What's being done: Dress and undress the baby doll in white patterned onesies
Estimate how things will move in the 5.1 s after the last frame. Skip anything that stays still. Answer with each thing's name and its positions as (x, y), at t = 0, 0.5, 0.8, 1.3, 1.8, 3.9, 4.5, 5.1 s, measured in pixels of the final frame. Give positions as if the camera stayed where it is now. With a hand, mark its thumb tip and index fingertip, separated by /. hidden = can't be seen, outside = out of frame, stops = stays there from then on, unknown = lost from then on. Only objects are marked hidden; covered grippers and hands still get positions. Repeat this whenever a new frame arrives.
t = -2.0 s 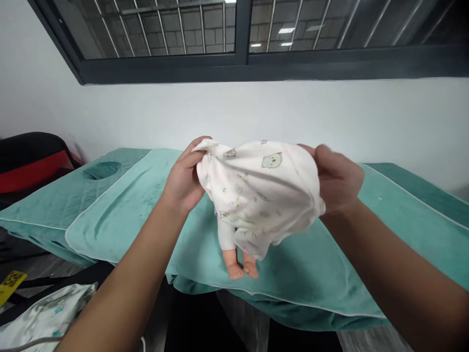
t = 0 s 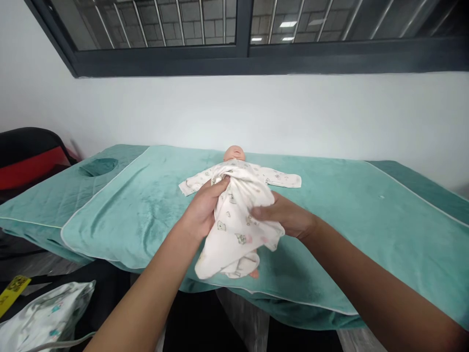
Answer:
white patterned baby pants: (236, 225) (242, 222) (250, 222) (241, 224) (234, 283) (233, 228) (233, 236) (232, 238)
left hand: (235, 176)/(241, 170) (236, 180)/(242, 170) (251, 219)/(257, 200) (244, 198)/(251, 194) (253, 251)/(260, 249) (218, 188)/(214, 192) (243, 200)/(238, 198) (237, 202)/(235, 201)
right hand: (252, 208)/(233, 197) (252, 197)/(232, 192) (266, 172)/(245, 174) (269, 185)/(250, 199) (261, 259)/(244, 244) (273, 208)/(273, 202) (258, 203)/(251, 196) (237, 218)/(230, 211)

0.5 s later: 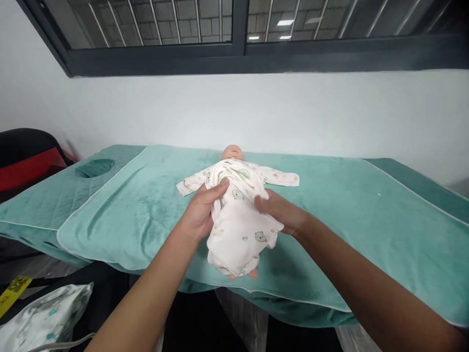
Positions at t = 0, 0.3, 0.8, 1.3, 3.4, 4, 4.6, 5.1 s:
white patterned baby pants: (240, 221) (249, 221) (242, 223) (233, 281) (234, 225) (234, 232) (231, 236) (235, 239)
left hand: (232, 179)/(239, 170) (247, 219)/(254, 199) (240, 198)/(248, 194) (250, 250)/(257, 249) (215, 188)/(211, 191) (240, 200)/(235, 197) (234, 202)/(232, 201) (230, 205)/(230, 196)
right hand: (248, 196)/(229, 192) (263, 171)/(241, 173) (265, 184)/(247, 198) (258, 259)/(242, 244) (271, 207)/(271, 201) (255, 203)/(248, 195) (234, 218)/(227, 210) (236, 230)/(225, 219)

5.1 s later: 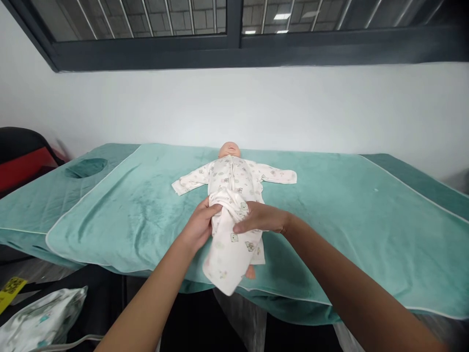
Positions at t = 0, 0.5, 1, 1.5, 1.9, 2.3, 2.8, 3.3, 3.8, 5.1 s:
white patterned baby pants: (232, 240) (237, 236) (240, 234) (228, 276) (231, 281) (228, 281) (229, 268) (225, 247) (231, 248) (230, 246)
white patterned baby shirt: (233, 177) (233, 177) (233, 177) (233, 177) (233, 177) (233, 177) (233, 177) (233, 177) (227, 176) (261, 171)
left hand: (226, 205)/(227, 196) (232, 207)/(234, 200) (239, 216)/(238, 210) (217, 270)/(210, 262) (223, 284)/(218, 275) (219, 279)/(219, 272) (208, 253)/(212, 249) (209, 194)/(208, 206) (227, 199)/(226, 197) (211, 198)/(214, 195)
right hand: (233, 231)/(222, 219) (236, 227)/(224, 212) (233, 215)/(227, 208) (225, 248)/(232, 237) (230, 252)/(232, 243) (226, 255)/(231, 246) (227, 251)/(237, 242) (229, 234)/(230, 224) (235, 199)/(239, 196) (246, 219)/(248, 218)

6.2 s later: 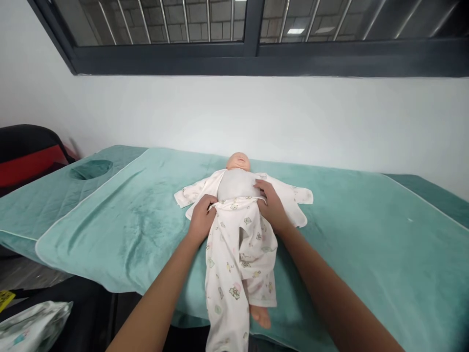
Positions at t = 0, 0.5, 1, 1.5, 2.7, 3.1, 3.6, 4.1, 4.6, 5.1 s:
white patterned baby pants: (237, 259) (237, 261) (236, 265) (236, 267) (238, 261) (237, 253) (240, 247) stops
baby doll: (238, 188) (238, 175) stops
left hand: (215, 208)/(218, 208) (221, 209)/(224, 209) (225, 217)/(222, 214) (220, 211)/(215, 213) (222, 212)/(217, 211) (218, 193)/(215, 199) (224, 186)/(221, 193) (221, 202)/(222, 201) stops
right hand: (261, 202)/(254, 188) (257, 204)/(260, 205) (256, 210)/(257, 211) (260, 221)/(267, 226) (258, 203)/(262, 205) (253, 189)/(258, 193) (253, 185)/(260, 194) (255, 186)/(260, 196) (262, 194)/(266, 199) (264, 207)/(264, 205)

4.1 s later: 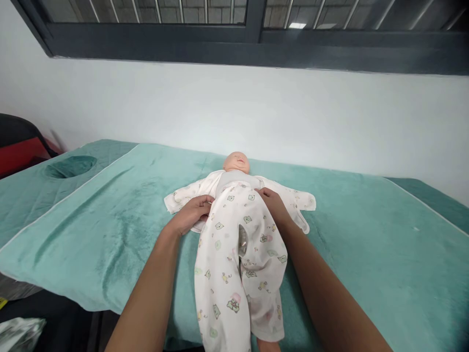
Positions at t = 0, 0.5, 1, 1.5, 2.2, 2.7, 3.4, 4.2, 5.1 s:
white patterned baby pants: (237, 260) (238, 263) (238, 264) (237, 264) (240, 261) (238, 259) (235, 260) (237, 242) (237, 248)
left hand: (216, 209)/(217, 208) (213, 212)/(219, 205) (216, 214)/(220, 208) (218, 212)/(213, 212) (220, 207)/(217, 210) (216, 199)/(208, 204) (212, 194)/(216, 196) (220, 171)/(216, 175) (218, 210)/(219, 211)
right hand: (254, 191)/(260, 201) (262, 200)/(266, 206) (264, 216)/(264, 212) (261, 211)/(266, 210) (260, 209)/(265, 202) (256, 207)/(262, 202) (264, 199)/(263, 201) (252, 175)/(256, 179) (263, 198)/(267, 204)

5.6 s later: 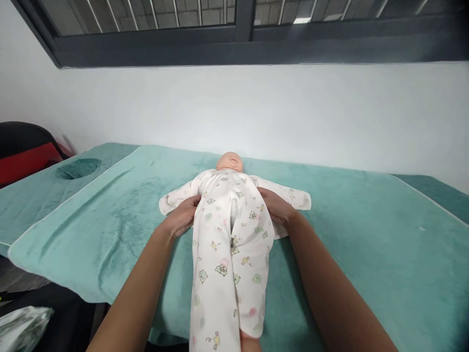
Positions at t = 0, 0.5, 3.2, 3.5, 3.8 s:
left hand: (213, 210)/(214, 204) (215, 190)/(213, 184) unknown
right hand: (253, 205)/(250, 198) (253, 199)/(257, 197) (249, 193)/(243, 189) stops

